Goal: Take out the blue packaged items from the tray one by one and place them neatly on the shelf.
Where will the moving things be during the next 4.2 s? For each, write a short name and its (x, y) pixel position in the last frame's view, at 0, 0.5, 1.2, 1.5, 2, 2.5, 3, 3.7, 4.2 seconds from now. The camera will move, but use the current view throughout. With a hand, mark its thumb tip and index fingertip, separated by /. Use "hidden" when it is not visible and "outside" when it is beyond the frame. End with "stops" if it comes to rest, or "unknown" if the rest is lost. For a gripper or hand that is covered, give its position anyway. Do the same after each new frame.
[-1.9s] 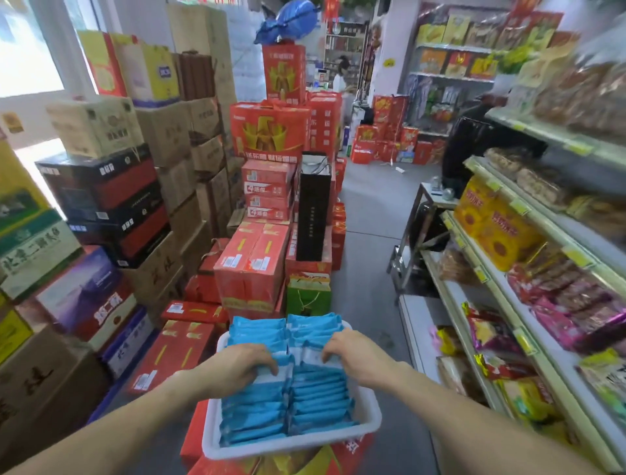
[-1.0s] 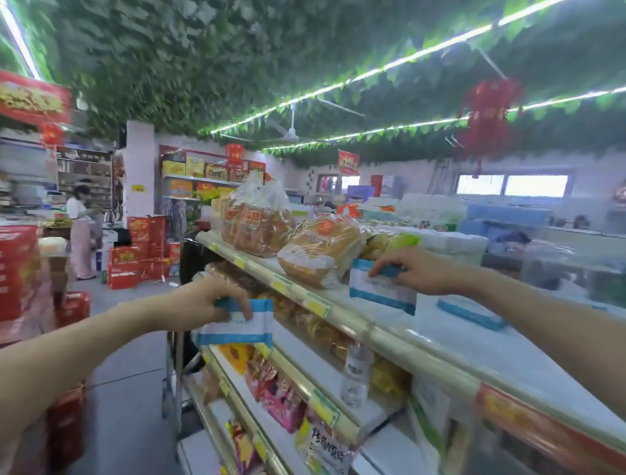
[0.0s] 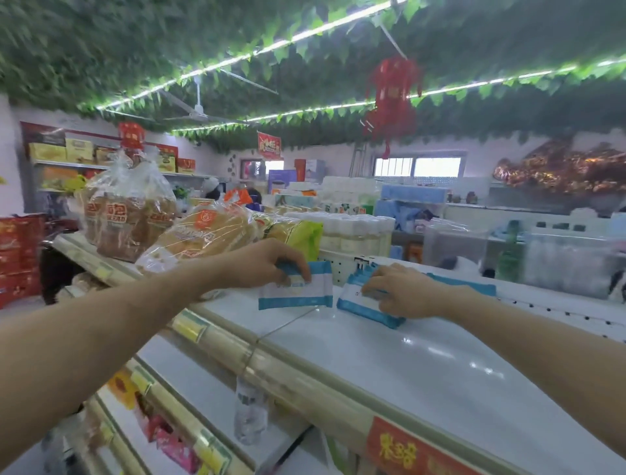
blue and white packet: (371, 300) (392, 306) hidden hidden hidden hidden hidden hidden hidden
blue and white packet: (295, 286) (353, 299) (367, 305) hidden hidden hidden hidden hidden hidden
left hand: (289, 280)/(310, 278) (347, 291)/(363, 294) (313, 311)/(322, 309) (152, 333)/(167, 325) unknown
right hand: (382, 304)/(363, 292) (433, 300)/(416, 279) (371, 297)/(357, 282) (247, 312)/(237, 298) unknown

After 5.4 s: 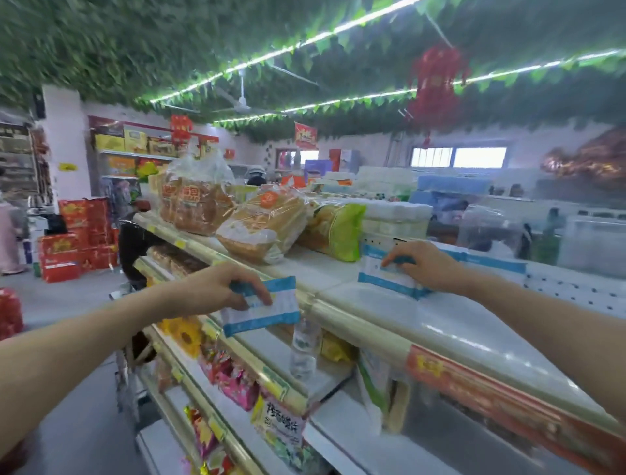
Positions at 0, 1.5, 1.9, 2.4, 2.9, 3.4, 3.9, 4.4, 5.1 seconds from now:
blue and white packet: (391, 271) (425, 281) (425, 281) hidden hidden hidden hidden hidden hidden
blue and white packet: (260, 306) (387, 272) (396, 276) hidden hidden hidden hidden hidden (397, 283)
blue and white packet: hidden hidden hidden hidden outside outside outside outside (313, 271)
blue and white packet: hidden hidden hidden hidden outside outside outside outside (187, 283)
left hand: (250, 301)/(270, 298) (377, 266)/(395, 267) (387, 270)/(397, 271) (301, 266)/(315, 262) outside unknown
right hand: (401, 266)/(385, 269) (448, 251)/(436, 240) (468, 256)/(457, 248) (363, 267)/(354, 260) (79, 404)/(57, 398) outside outside outside (319, 270)/(303, 270)

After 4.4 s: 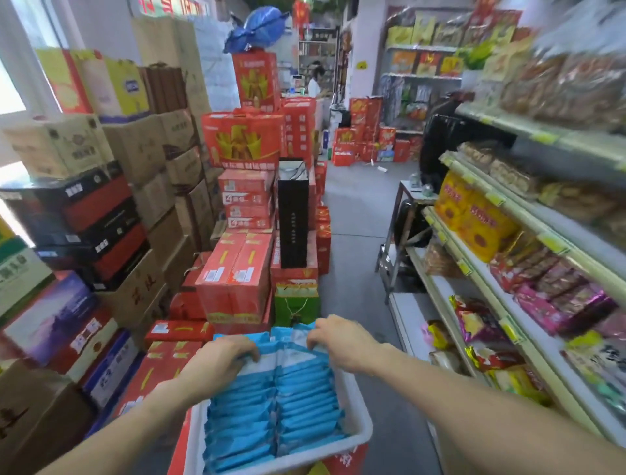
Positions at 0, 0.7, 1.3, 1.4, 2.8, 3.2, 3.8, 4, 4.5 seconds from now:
blue and white packet: (299, 349) outside hidden hidden hidden hidden hidden hidden hidden
blue and white packet: (249, 357) outside outside outside hidden hidden hidden hidden hidden
left hand: (242, 357)/(257, 359) outside outside outside unknown
right hand: (330, 345)/(311, 346) outside unknown

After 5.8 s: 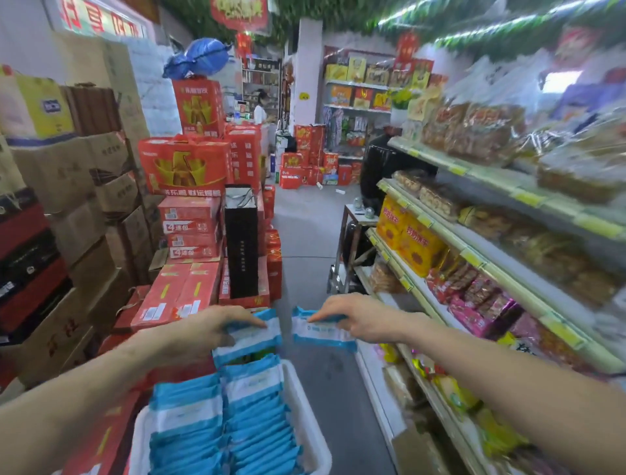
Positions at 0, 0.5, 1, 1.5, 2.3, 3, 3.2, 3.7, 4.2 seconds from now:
blue and white packet: (324, 329) outside outside outside hidden hidden hidden hidden hidden
blue and white packet: (247, 337) (563, 217) outside outside outside outside outside stops
left hand: (228, 344)/(264, 327) (546, 213)/(614, 202) outside outside outside outside outside outside (328, 371)/(331, 341)
right hand: (342, 324)/(311, 320) outside outside outside outside outside outside outside (457, 362)/(433, 335)

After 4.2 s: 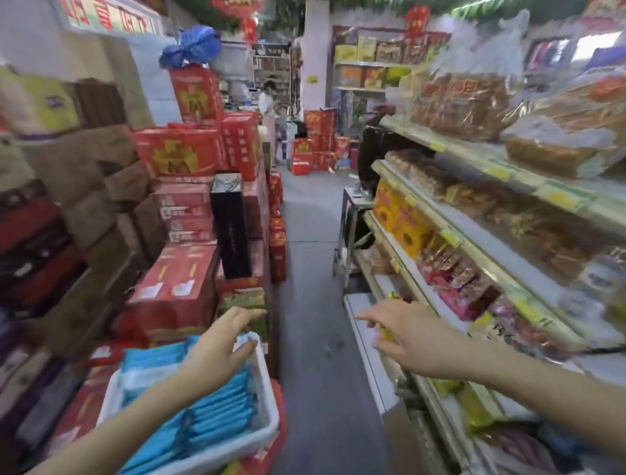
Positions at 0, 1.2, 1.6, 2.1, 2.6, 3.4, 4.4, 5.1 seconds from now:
blue and white packet: hidden (199, 349) (206, 355) (301, 262) outside outside hidden hidden
blue and white packet: (152, 374) (144, 378) (144, 372) (225, 257) (572, 125) outside outside hidden
left hand: (252, 345)/(263, 318) (121, 396)/(140, 380) (139, 383)/(156, 385) (233, 263)/(248, 260) (534, 153)/(571, 148) outside outside (439, 180)/(453, 168)
right hand: (370, 336)/(354, 311) (220, 356)/(211, 357) (227, 355)/(210, 358) (317, 257)/(296, 259) outside outside unknown

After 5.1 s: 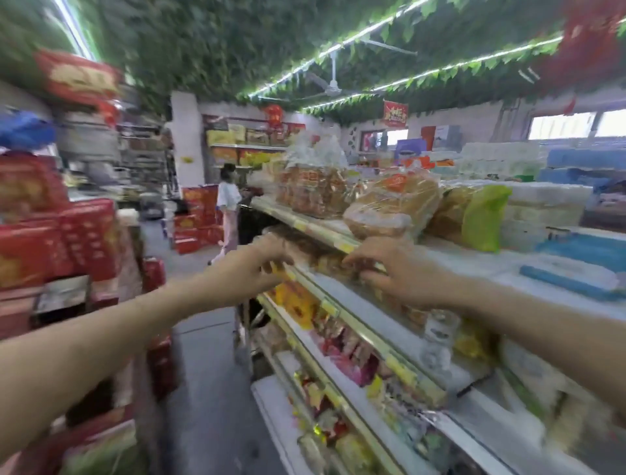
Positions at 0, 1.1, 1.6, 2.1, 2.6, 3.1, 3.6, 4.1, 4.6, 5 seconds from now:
blue and white packet: hidden outside outside outside (521, 265) outside outside hidden hidden hidden
blue and white packet: hidden outside outside outside (372, 257) (597, 248) outside outside outside hidden
left hand: (283, 279)/(293, 265) outside outside outside (364, 251)/(388, 251) (567, 243)/(605, 244) outside outside (519, 255)/(536, 254) (194, 343)/(214, 331)
right hand: (364, 275)/(349, 263) outside outside (129, 462)/outside (535, 266)/(489, 268) outside outside outside outside/(601, 228) (308, 317)/(286, 304)

